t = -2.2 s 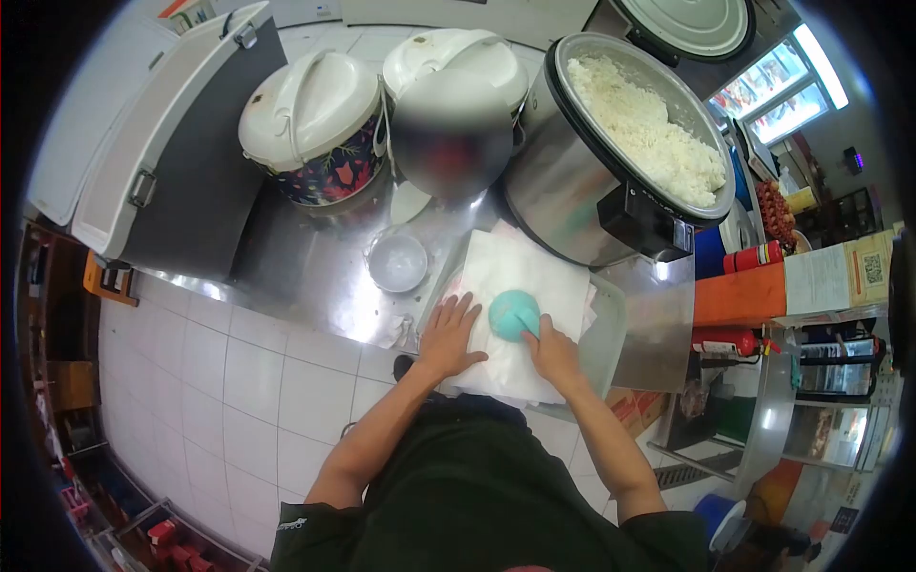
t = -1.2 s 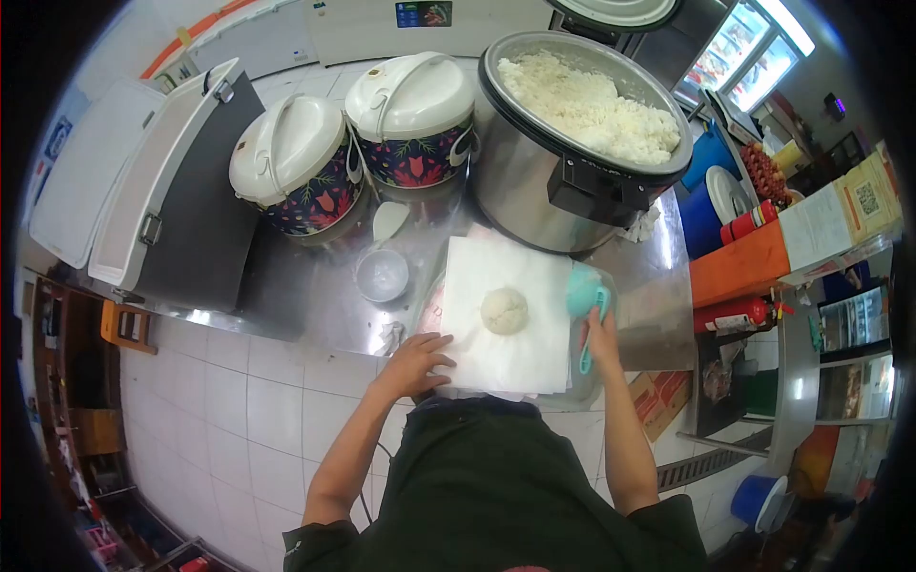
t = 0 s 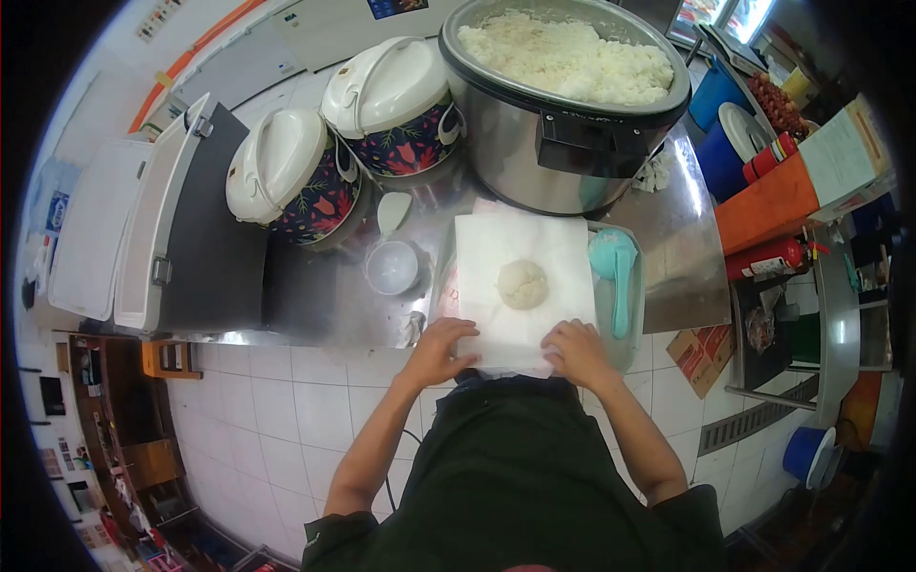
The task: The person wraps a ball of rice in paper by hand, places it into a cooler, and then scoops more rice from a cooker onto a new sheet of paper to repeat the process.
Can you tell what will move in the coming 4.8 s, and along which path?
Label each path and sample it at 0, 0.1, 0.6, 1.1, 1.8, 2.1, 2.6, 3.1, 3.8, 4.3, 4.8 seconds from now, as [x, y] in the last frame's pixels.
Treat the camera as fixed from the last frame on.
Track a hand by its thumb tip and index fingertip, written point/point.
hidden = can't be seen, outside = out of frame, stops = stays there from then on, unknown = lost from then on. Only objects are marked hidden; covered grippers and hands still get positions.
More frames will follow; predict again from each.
white wrapping paper sheet: [522, 290] [523, 291] [525, 286] [519, 286] [528, 278] [529, 277] [531, 295] [528, 301] [530, 311] [532, 300] [536, 306]
left hand: [472, 345]/[474, 342] [475, 350]/[477, 343] [476, 340]/[476, 339] [470, 284]/[473, 289] [524, 253]/[523, 224] [523, 251]/[520, 229] [526, 287]/[528, 284] [530, 303]/[534, 301] [528, 304]/[529, 300] [531, 302]/[529, 300] [524, 320]/[528, 314]
right hand: [549, 351]/[547, 344] [560, 349]/[559, 344] [586, 330]/[585, 328] [564, 300]/[568, 282] unknown

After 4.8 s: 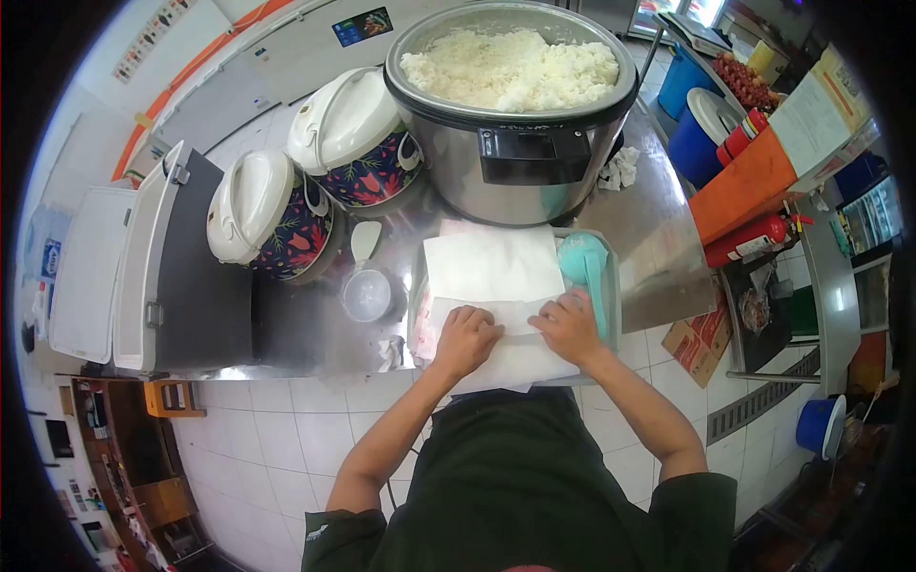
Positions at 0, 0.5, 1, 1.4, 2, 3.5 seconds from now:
ball of rice: hidden hidden [500, 321] [498, 316] [503, 321] [523, 326]
left hand: [496, 334]/[500, 328] [494, 341]/[503, 326] [473, 344]/[480, 328] [472, 316]/[472, 308] [466, 325]/[469, 323] [505, 315]/[506, 296]
right hand: [542, 322]/[533, 317] [541, 344]/[536, 331] [543, 334]/[536, 329] [530, 311]/[533, 308] [535, 318]/[535, 318] [556, 295]/[549, 294]

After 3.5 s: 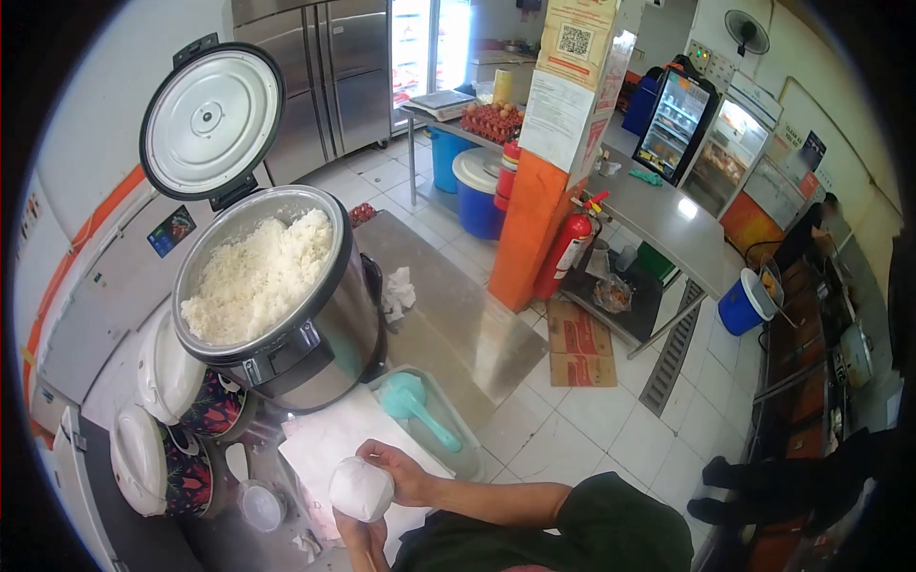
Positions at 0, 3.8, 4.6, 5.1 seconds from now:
white wrapping paper sheet: [361, 488] hidden [402, 541] outside
ball of rice: [361, 488] hidden [402, 541] outside

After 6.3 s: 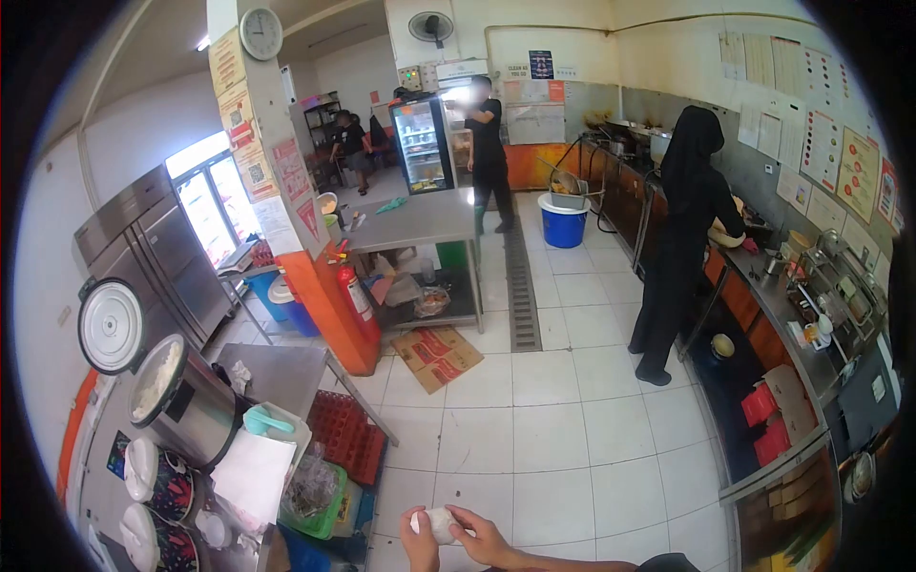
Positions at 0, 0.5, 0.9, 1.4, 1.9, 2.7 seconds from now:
white wrapping paper sheet: [439, 525] [438, 532] [421, 536] [289, 568] outside hidden
ball of rice: [439, 525] [438, 532] [421, 536] [289, 568] outside hidden
left hand: [416, 508]/[421, 506] [419, 515]/[423, 512] [401, 521]/[403, 518] [273, 562]/[268, 556] outside outside
right hand: [450, 524]/[448, 503] [450, 531]/[447, 509] [433, 541]/[432, 519] [362, 566]/[359, 553] outside/[175, 568] unknown

